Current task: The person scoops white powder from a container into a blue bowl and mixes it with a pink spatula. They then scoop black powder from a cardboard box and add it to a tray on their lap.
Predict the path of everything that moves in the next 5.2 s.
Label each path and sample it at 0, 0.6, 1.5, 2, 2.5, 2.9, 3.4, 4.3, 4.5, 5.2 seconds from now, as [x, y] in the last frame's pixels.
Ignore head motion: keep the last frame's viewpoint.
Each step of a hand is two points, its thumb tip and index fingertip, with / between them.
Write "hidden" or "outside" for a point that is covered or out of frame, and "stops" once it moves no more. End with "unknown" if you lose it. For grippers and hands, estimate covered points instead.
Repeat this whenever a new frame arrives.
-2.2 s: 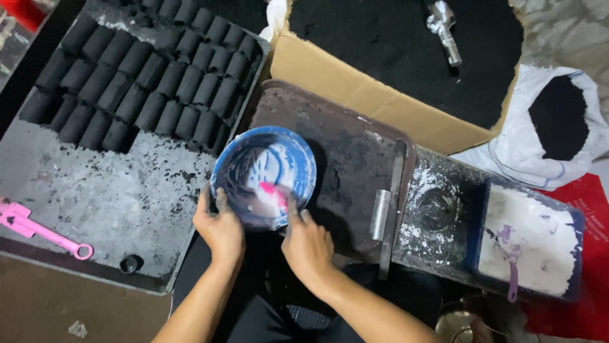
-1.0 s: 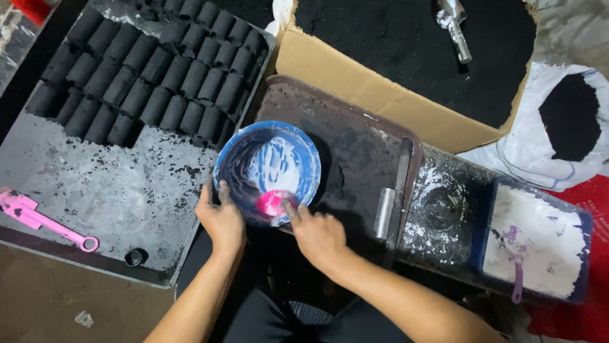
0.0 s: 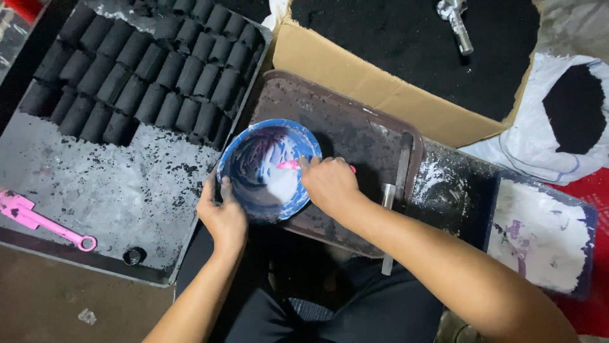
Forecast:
pink mixing spatula: [298, 165] [275, 194] [290, 177] [262, 160] [274, 181] [288, 153] [269, 192] [296, 170] [292, 178] [288, 190]
right hand: [316, 174]/[315, 178] [294, 202]/[285, 196] [321, 183]/[304, 174] [286, 172]/[272, 161] [288, 182]/[285, 184] [306, 168]/[297, 155] [277, 209]/[278, 203] [332, 181]/[314, 172] [319, 185]/[309, 178] [305, 194]/[303, 194]

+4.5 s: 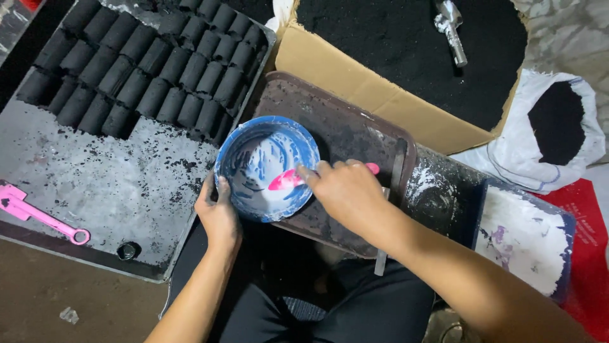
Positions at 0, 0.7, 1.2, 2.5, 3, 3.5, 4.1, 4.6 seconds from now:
blue plastic bowl: [266, 169] [264, 169] [259, 163] [275, 170] [305, 201] [311, 215] [330, 228] [334, 226]
pink mixing spatula: [295, 177] [289, 189] [284, 147] [272, 189] [287, 217] [344, 229] [311, 225] [335, 202]
left hand: [220, 174]/[217, 163] [217, 174]/[216, 161] [215, 171]/[211, 159] [216, 165]/[214, 154] [241, 192]/[240, 176] [239, 217]/[236, 197] [263, 217]/[262, 196] [267, 206]/[269, 189]
right hand: [322, 185]/[311, 177] [305, 193]/[303, 193] [302, 159]/[294, 154] [289, 200]/[287, 203] [319, 227]/[317, 229] [366, 265]/[363, 242] [340, 251]/[326, 238] [358, 229]/[349, 220]

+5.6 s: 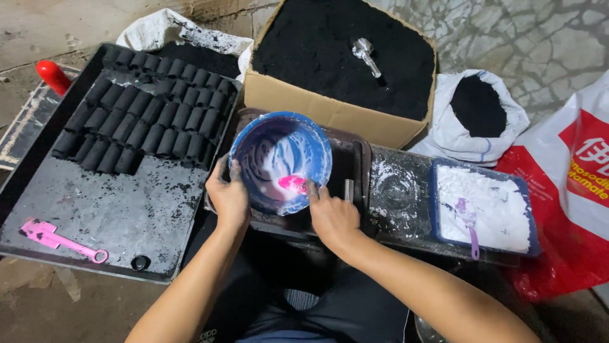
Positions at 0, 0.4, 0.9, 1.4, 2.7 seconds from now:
blue plastic bowl: [281, 164] [289, 164] [289, 163] [327, 168] [430, 174]
pink mixing spatula: [301, 186] [287, 168] [311, 156] [337, 165] [405, 212]
left hand: [233, 160]/[233, 151] [244, 158]/[244, 147] [239, 159]/[239, 149] [281, 160]/[281, 153] [391, 168]/[389, 166]
right hand: [320, 205]/[311, 187] [306, 183]/[293, 170] [332, 177]/[322, 158] [363, 178]/[355, 168] [425, 218]/[419, 223]

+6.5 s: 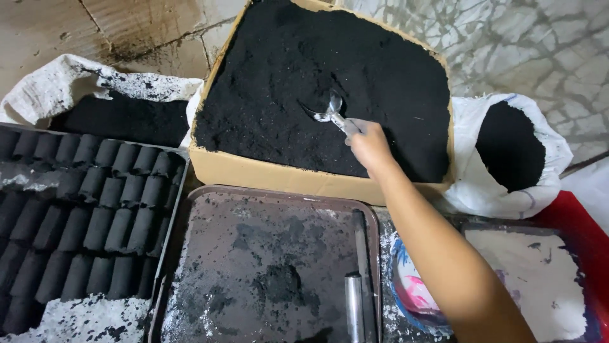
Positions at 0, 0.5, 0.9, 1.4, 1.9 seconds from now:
metal scoop: [329, 111] [366, 106] [372, 122] [340, 247] [314, 306]
right hand: [347, 127]/[352, 121] [385, 127]/[382, 126] [396, 141]/[391, 139] [380, 275]/[368, 251] [349, 313]/[342, 296]

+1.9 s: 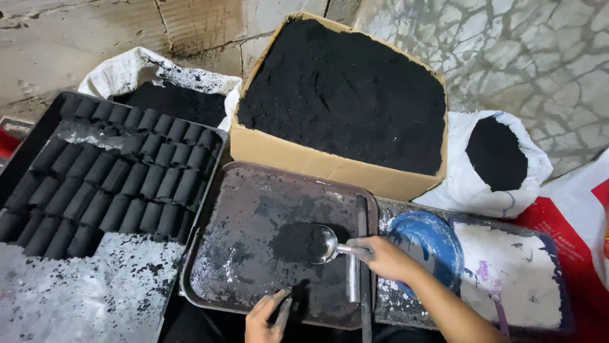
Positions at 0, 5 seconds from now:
metal scoop: [324, 245] [350, 216]
right hand: [351, 251]/[345, 243] [379, 232]/[367, 223]

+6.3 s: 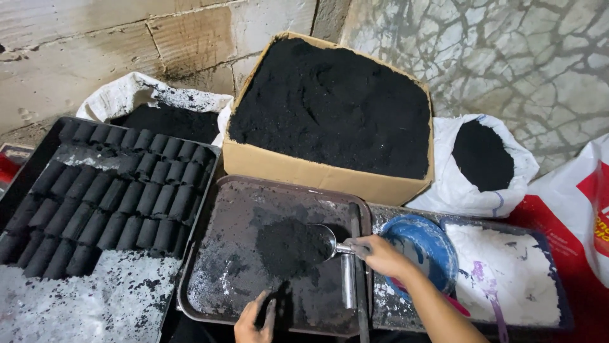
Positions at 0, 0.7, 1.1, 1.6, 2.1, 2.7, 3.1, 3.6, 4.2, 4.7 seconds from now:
metal scoop: [324, 243] [326, 242] [326, 243] [327, 244] [328, 242] [322, 245] [319, 240] [317, 238] [314, 231] [309, 227]
right hand: [349, 247]/[345, 241] [354, 249]/[349, 241] [355, 246]/[348, 241] [355, 248]/[349, 240] [357, 245]/[353, 238] [352, 246]/[344, 239] [352, 244]/[342, 236] [340, 233]/[334, 232] [353, 235]/[329, 223] [352, 237]/[328, 225]

